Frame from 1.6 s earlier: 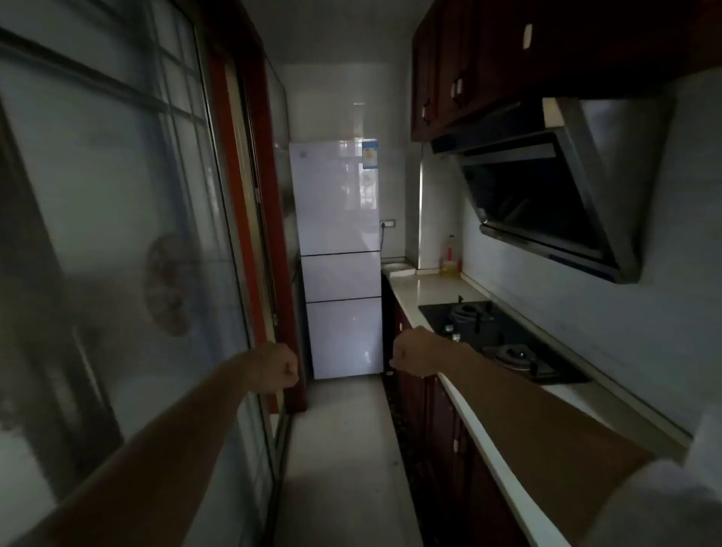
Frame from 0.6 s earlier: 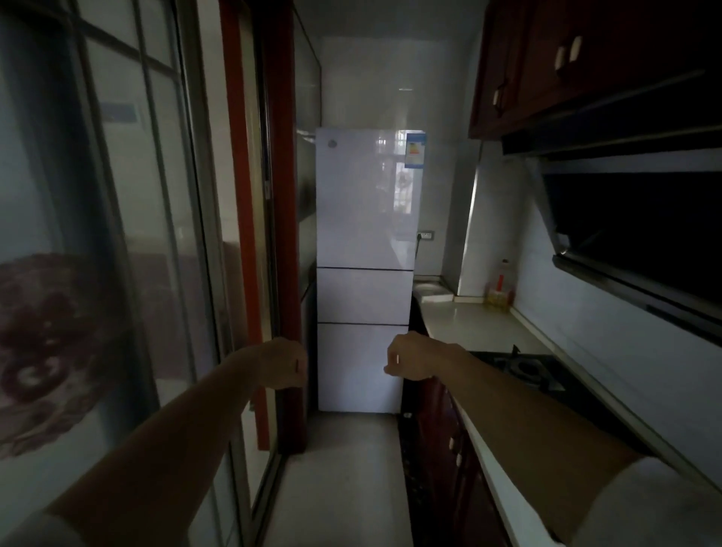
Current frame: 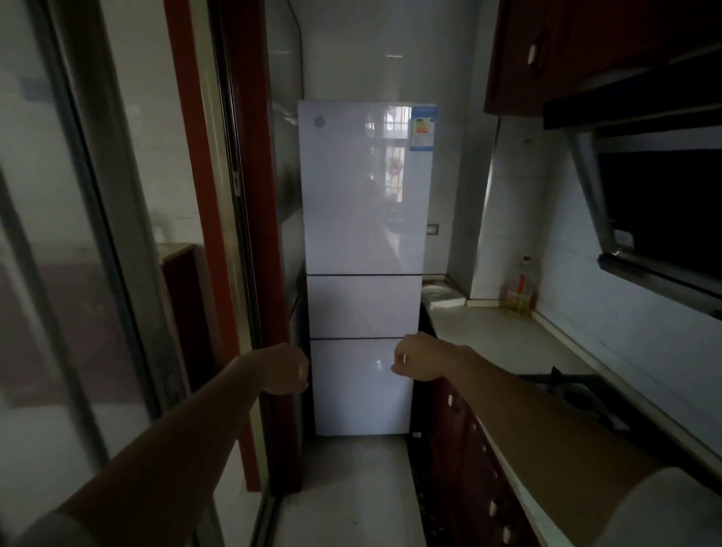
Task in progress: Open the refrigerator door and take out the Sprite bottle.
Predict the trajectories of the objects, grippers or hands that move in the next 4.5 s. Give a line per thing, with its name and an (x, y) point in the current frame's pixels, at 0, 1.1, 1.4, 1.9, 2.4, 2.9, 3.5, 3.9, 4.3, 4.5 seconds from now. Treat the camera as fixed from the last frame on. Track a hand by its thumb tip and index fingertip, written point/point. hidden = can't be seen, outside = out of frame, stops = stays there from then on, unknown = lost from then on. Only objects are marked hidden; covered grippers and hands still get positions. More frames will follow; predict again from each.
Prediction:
white upper refrigerator door: (367, 189) (367, 189) (367, 189) (361, 177) (353, 181) (354, 191) (370, 188) (376, 183) (403, 192) (411, 200)
left hand: (306, 383)/(298, 381) (324, 265)/(321, 268) (317, 257)/(312, 259) (316, 230)/(293, 219) (317, 226)/(307, 225) (318, 225)/(306, 231) (326, 244)/(324, 241) (350, 253)/(347, 252) (365, 266)/(364, 269) (373, 270)/(373, 266)
right hand: (392, 368)/(407, 373) (360, 250)/(369, 254) (343, 250)/(354, 254) (308, 211)/(311, 212) (296, 205)/(304, 205) (297, 204)/(303, 209) (320, 222)/(324, 223) (334, 230)/(334, 234) (360, 240)/(364, 243) (375, 242)/(376, 242)

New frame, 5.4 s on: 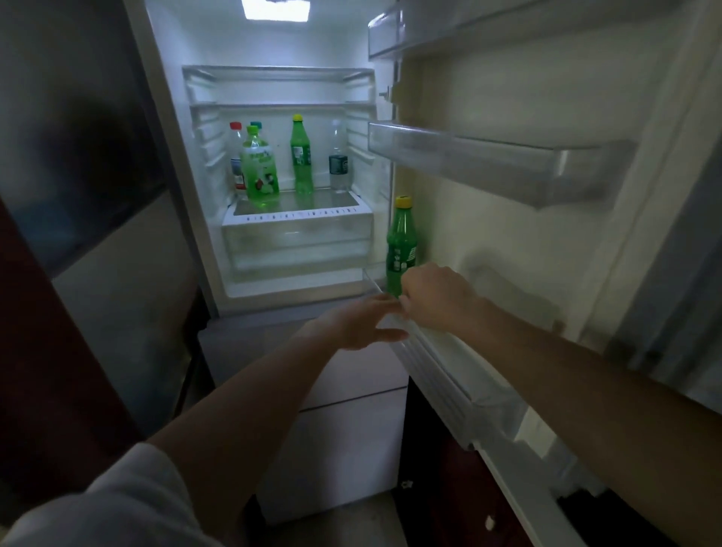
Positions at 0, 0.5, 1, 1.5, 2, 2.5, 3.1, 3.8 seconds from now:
white upper refrigerator door: (525, 214) (520, 217) (520, 217) (520, 217) (520, 217) (520, 217) (520, 217) (612, 151)
green Sprite bottle with yellow cap: (400, 253) (400, 253) (405, 241) (359, 206) (332, 216) (545, 299) hidden hidden
left hand: (403, 331)/(410, 306) (404, 249)/(395, 226) (431, 259)/(418, 235) (389, 208)/(382, 206) (359, 202)/(351, 202) (456, 229)/(428, 223) outside outside
right hand: (404, 290)/(409, 291) (418, 282)/(422, 280) (429, 291)/(434, 283) (389, 254)/(393, 229) (360, 270)/(367, 239) (442, 322)/(437, 278) outside outside

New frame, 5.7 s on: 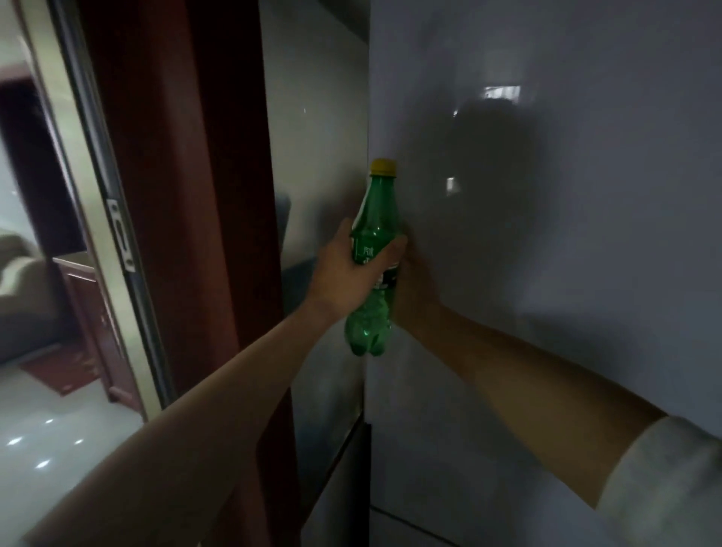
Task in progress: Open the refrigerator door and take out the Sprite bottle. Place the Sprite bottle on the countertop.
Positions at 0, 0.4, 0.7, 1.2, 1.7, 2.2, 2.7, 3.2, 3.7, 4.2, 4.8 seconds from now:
white upper refrigerator door: (541, 259) (519, 236) (525, 242) (560, 243) (560, 243) (560, 243) (560, 243) hidden hidden hidden hidden
green Sprite bottle with yellow cap: (375, 259) (376, 243) (378, 233) (390, 226) (538, 295) outside hidden hidden hidden hidden hidden
left hand: (402, 238)/(380, 231) (398, 233)/(380, 225) (401, 223)/(385, 212) (418, 208)/(403, 201) (566, 280)/(560, 273) outside unknown
right hand: (366, 266)/(374, 250) (384, 240)/(395, 220) (400, 254)/(397, 222) (433, 276)/(424, 261) (587, 342)/(590, 321) outside unknown

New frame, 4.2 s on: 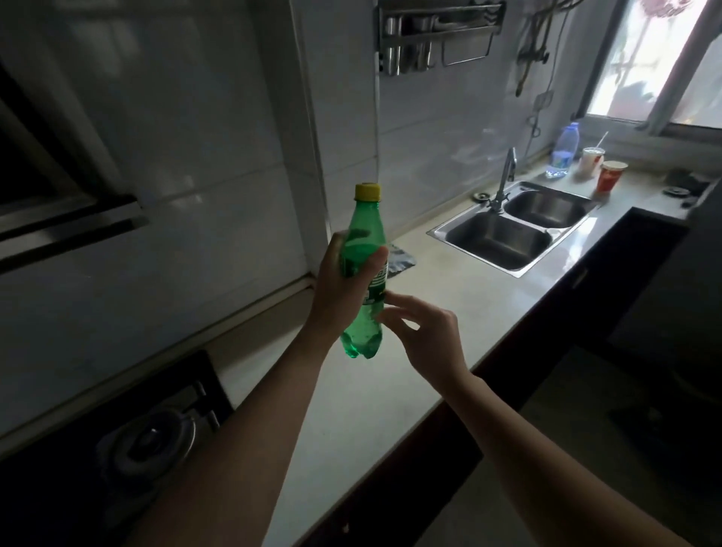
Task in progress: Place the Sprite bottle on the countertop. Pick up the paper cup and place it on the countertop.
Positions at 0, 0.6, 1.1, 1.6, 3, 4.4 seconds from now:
green Sprite bottle with yellow cap: (363, 273) (380, 253) (352, 260) (343, 284) (336, 311) hidden
left hand: (385, 250)/(371, 245) (397, 234)/(370, 236) (367, 246)/(343, 248) (352, 270)/(337, 278) (351, 301)/(326, 305) (602, 284)/(591, 282)
right hand: (381, 317)/(382, 293) (395, 285)/(392, 269) (367, 285)/(364, 276) (357, 305)/(353, 298) (356, 323)/(346, 315) (643, 271)/(643, 276)

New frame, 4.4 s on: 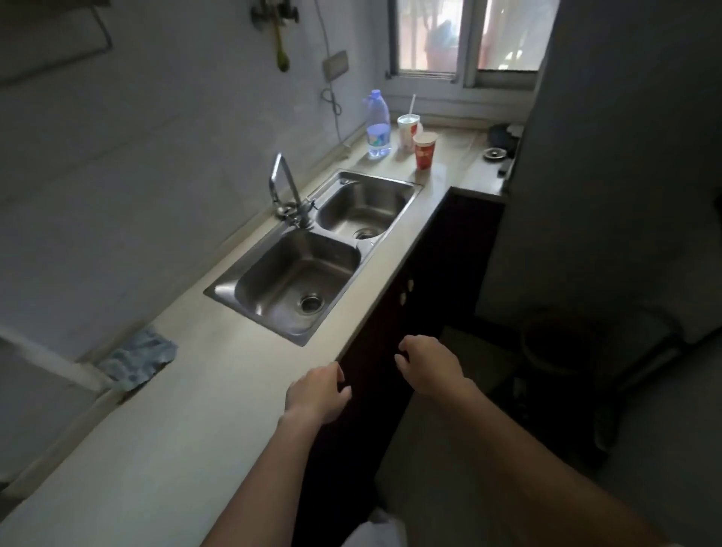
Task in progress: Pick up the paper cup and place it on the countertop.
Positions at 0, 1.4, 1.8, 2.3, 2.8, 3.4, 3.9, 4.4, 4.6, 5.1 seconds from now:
red paper cup: (424, 150) (424, 150) (424, 150) (424, 150) (424, 149) (402, 135) (366, 138) (331, 172) (336, 208) (321, 285)
left hand: (349, 385)/(342, 378) (428, 182)/(423, 185) (423, 156)/(424, 158) (409, 159)/(406, 163) (402, 162)/(397, 165) (397, 151)/(388, 143) (376, 149)/(353, 143) (347, 182)/(320, 182) (357, 216)/(329, 222) (348, 290)/(322, 304)
right hand: (395, 353)/(401, 353) (447, 168)/(447, 174) (444, 143)/(445, 148) (434, 154)/(438, 156) (419, 152)/(432, 143) (396, 135)/(399, 128) (364, 140)/(359, 132) (342, 170)/(323, 163) (352, 200)/(327, 199) (349, 280)/(310, 274)

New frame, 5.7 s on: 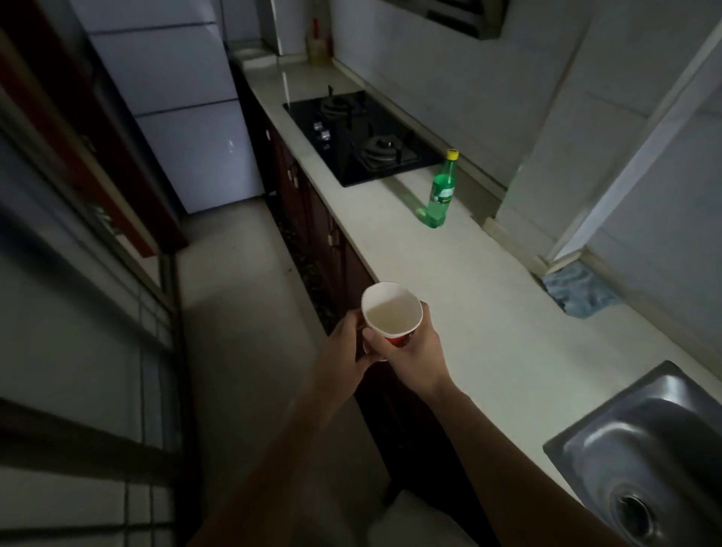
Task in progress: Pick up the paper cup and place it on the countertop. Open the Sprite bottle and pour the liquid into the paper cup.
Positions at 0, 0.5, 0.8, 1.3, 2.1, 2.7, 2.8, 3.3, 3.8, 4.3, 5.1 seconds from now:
green Sprite bottle with yellow cap: (441, 192) (441, 192) (441, 192) (441, 192) (441, 192) (441, 192) (441, 192) (441, 192) (441, 192) (442, 189) (435, 169)
red paper cup: (390, 319) (337, 213) (365, 191) (433, 202) (486, 229) (487, 230) (487, 231) (486, 224) (480, 219) stops
left hand: (381, 351)/(364, 314) (335, 246)/(319, 222) (357, 222)/(352, 201) (422, 229)/(431, 215) (466, 252)/(476, 237) (467, 247)/(476, 240) (468, 248)/(477, 240) (459, 251)/(473, 239) (417, 220)/(421, 216) (435, 201)/(449, 179) (429, 190)/(436, 179)
right hand: (365, 332)/(401, 298) (319, 224)/(345, 201) (347, 194)/(374, 186) (416, 202)/(446, 206) (468, 227)/(499, 234) (469, 235)/(499, 241) (468, 236)/(500, 242) (461, 239)/(502, 250) (439, 252)/(446, 255) (455, 176)/(457, 183) (457, 145)/(453, 161)

